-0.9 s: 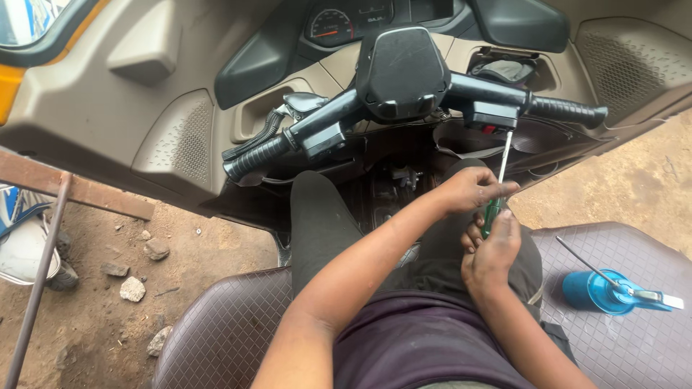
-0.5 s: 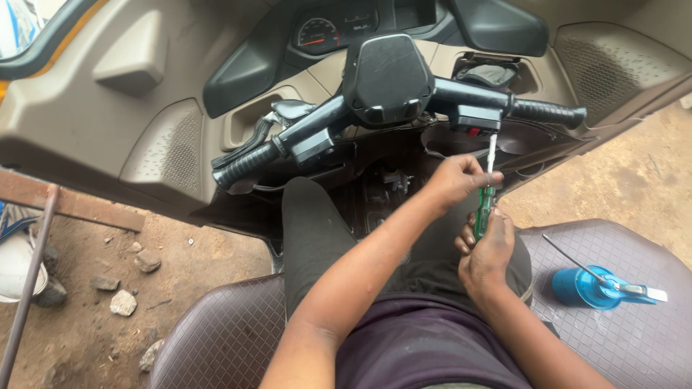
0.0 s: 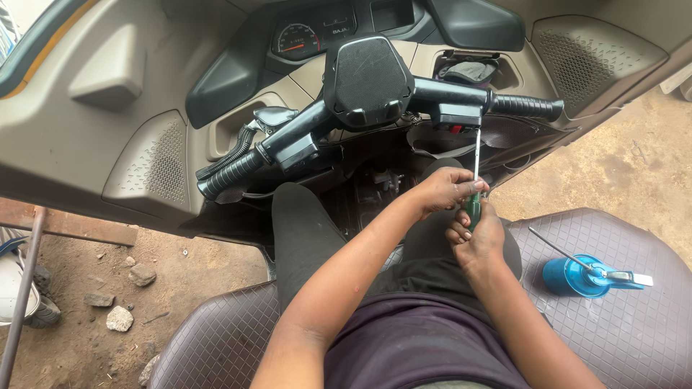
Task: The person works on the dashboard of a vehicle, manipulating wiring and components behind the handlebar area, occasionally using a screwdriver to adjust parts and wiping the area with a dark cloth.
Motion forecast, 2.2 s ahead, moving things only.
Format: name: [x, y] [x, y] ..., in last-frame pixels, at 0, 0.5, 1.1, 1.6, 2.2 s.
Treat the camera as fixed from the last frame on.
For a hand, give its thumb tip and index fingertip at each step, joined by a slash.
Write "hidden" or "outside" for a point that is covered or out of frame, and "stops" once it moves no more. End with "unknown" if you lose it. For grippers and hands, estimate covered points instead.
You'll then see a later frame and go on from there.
green-handled screwdriver: [476, 182] [471, 182] [472, 182] [474, 182] [455, 181]
left hand: [482, 185]/[486, 191] [474, 188]/[483, 191] [474, 188]/[485, 190] [478, 185]/[490, 184] [458, 178]/[459, 195]
right hand: [481, 199]/[466, 204] [487, 202]/[464, 208] [487, 202]/[466, 205] [480, 197]/[473, 203] [494, 175]/[489, 172]

